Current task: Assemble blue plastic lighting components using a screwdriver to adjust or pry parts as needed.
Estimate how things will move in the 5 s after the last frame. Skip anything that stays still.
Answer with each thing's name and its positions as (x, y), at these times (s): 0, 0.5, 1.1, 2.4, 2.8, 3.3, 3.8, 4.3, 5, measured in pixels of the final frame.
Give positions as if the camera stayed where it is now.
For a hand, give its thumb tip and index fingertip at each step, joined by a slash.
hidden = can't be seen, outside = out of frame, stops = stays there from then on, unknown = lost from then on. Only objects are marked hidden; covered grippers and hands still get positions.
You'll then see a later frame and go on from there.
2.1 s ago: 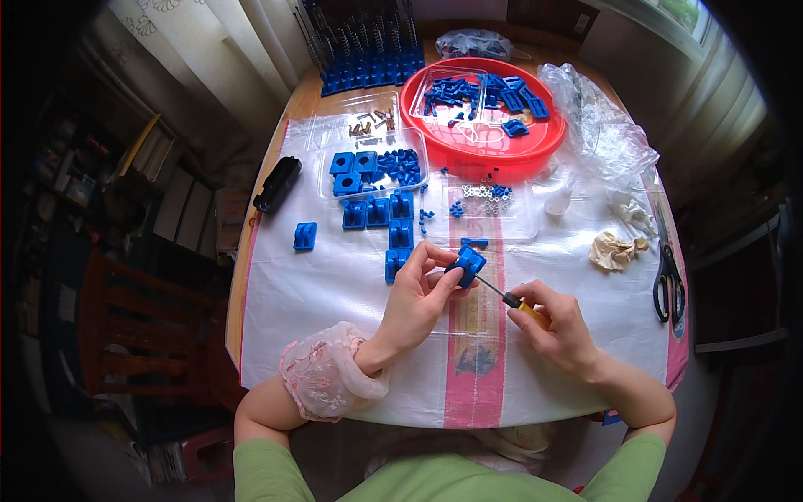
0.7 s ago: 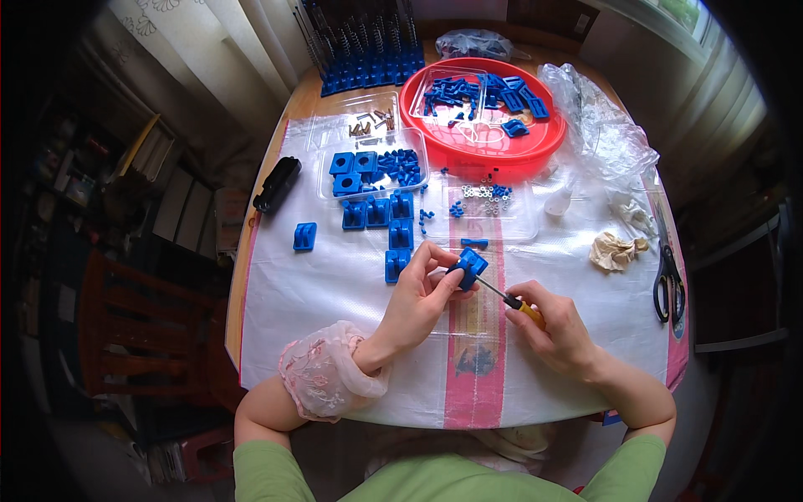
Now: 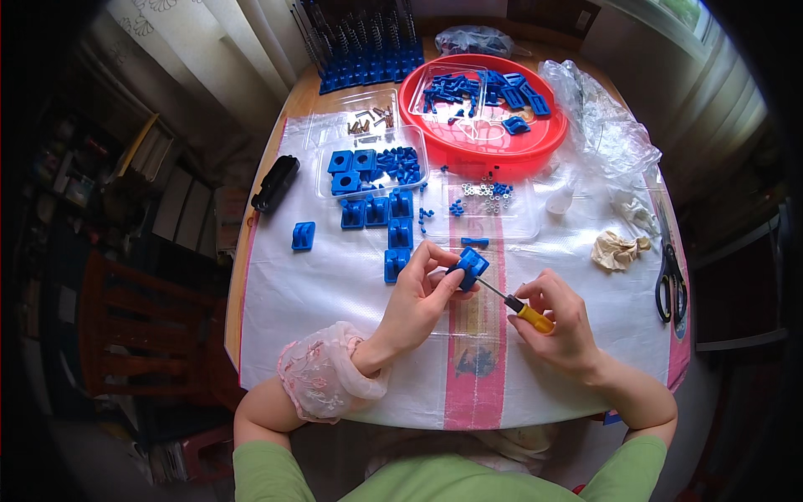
right hand: (515, 318)/(525, 297) (519, 309)/(523, 295) (515, 313)/(524, 286) (520, 302)/(530, 292) stops

